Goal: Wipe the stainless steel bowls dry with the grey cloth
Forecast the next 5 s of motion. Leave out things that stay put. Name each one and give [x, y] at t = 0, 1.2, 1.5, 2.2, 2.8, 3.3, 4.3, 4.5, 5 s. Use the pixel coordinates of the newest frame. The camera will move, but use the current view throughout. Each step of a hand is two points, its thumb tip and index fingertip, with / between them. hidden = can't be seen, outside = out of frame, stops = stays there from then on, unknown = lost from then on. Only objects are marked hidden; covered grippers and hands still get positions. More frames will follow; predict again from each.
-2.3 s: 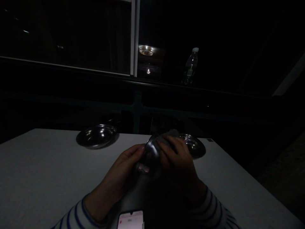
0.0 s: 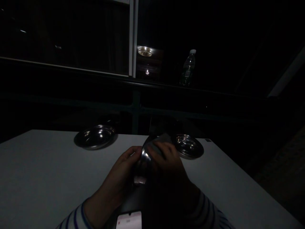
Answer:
stainless steel bowl: [150, 160] [151, 158] [153, 160] [151, 158] [151, 159] [150, 158] [149, 153] [149, 151] [151, 155]
grey cloth: [160, 142] [165, 142] [166, 145] [162, 143] [165, 140] [170, 141] [171, 146] [172, 145] [171, 138]
left hand: [145, 151]/[146, 151] [141, 146]/[145, 157] [142, 146]/[146, 161] [144, 146]/[148, 155] [147, 151]/[155, 151] [144, 147]/[145, 157] [132, 138]/[137, 141] [128, 135]/[133, 138] [136, 141]/[141, 144]
right hand: [153, 161]/[147, 148] [153, 164]/[148, 156] [165, 153]/[159, 145] [148, 169]/[143, 159] [155, 166]/[149, 155] [156, 165]/[152, 155] [173, 146]/[167, 136] [178, 145]/[171, 135] [167, 153]/[159, 143]

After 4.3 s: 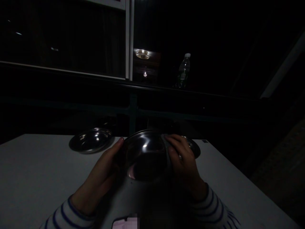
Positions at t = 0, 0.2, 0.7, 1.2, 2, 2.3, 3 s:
stainless steel bowl: [145, 156] [145, 153] [147, 158] [148, 157] [147, 162] [144, 159] [142, 171]
grey cloth: [167, 148] [168, 147] [166, 140] [167, 147] [161, 141] [161, 148] [158, 145]
left hand: [128, 141]/[133, 143] [124, 138]/[129, 141] [132, 144]/[138, 147] [128, 142]/[136, 145] [140, 150]/[145, 154] [134, 145]/[134, 155] [138, 150]/[142, 154]
right hand: [169, 148]/[163, 138] [174, 146]/[167, 137] [163, 155]/[155, 145] [173, 149]/[163, 139] [149, 164]/[141, 153] [162, 153]/[155, 142] [151, 166]/[142, 154]

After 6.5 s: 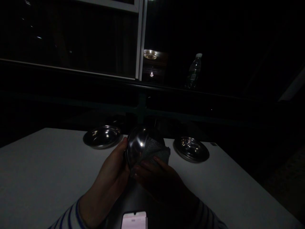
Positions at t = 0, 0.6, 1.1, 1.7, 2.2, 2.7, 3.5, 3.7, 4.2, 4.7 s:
stainless steel bowl: hidden [149, 156] [151, 165] [153, 163] [151, 158] [148, 153] [143, 143] [143, 144] [141, 145] [144, 149]
grey cloth: [155, 155] [161, 150] [163, 144] [171, 140] [170, 150] [174, 153] [169, 150] [170, 146] [165, 146] [163, 149]
right hand: [142, 182]/[133, 175] [143, 182]/[137, 169] [148, 177]/[144, 157] [166, 157]/[159, 144] [173, 151]/[167, 136] [177, 147]/[172, 134] [171, 156]/[172, 139] [170, 161]/[170, 146] [159, 170]/[154, 159] [152, 174]/[147, 163]

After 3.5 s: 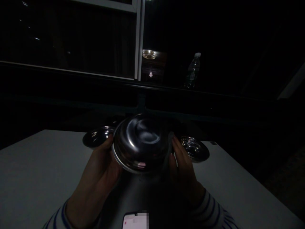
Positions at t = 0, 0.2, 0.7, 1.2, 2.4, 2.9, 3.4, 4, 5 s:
stainless steel bowl: [142, 144] [142, 144] [141, 146] [143, 149] [153, 151] [149, 150] [145, 149] [153, 159] [155, 158]
grey cloth: [169, 150] [169, 146] [165, 146] [163, 149] [166, 148] [160, 151] [157, 150] [165, 148] [177, 150]
left hand: [116, 136]/[125, 128] [117, 138]/[124, 129] [119, 137]/[125, 128] [129, 138]/[134, 136] [148, 152]/[154, 151] unknown
right hand: [171, 156]/[172, 139] [170, 161]/[169, 147] [159, 170]/[154, 159] [152, 174]/[147, 164] [149, 172]/[144, 157] [146, 177]/[137, 169] [145, 177]/[138, 170] [148, 173]/[146, 157] [182, 146]/[173, 134]

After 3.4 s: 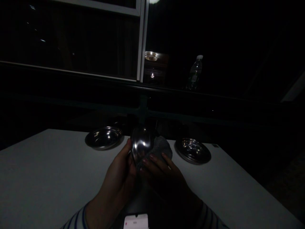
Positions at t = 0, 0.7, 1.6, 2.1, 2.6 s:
stainless steel bowl: [147, 150] [155, 160] [157, 159] [155, 154] [161, 158]
grey cloth: [158, 151] [166, 150] [179, 152] [183, 151] [190, 154]
left hand: [135, 139]/[142, 140] [143, 148]/[148, 168] [142, 146]/[145, 159] [138, 143]/[140, 157] [135, 147]/[130, 167]
right hand: [147, 178]/[139, 171] [150, 174]/[148, 157] [183, 148]/[175, 135] [187, 148]/[181, 134] [193, 161]/[194, 141]

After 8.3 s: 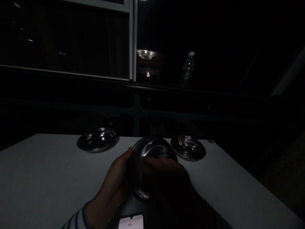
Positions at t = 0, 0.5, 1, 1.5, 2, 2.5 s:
stainless steel bowl: [152, 167] [152, 167] [149, 167] [146, 166] [146, 164] [145, 162]
right hand: [149, 174]/[143, 167] [161, 150]/[154, 142] [149, 157]/[142, 147] [148, 158]/[142, 149] [152, 156]/[145, 145] [143, 169]/[135, 160]

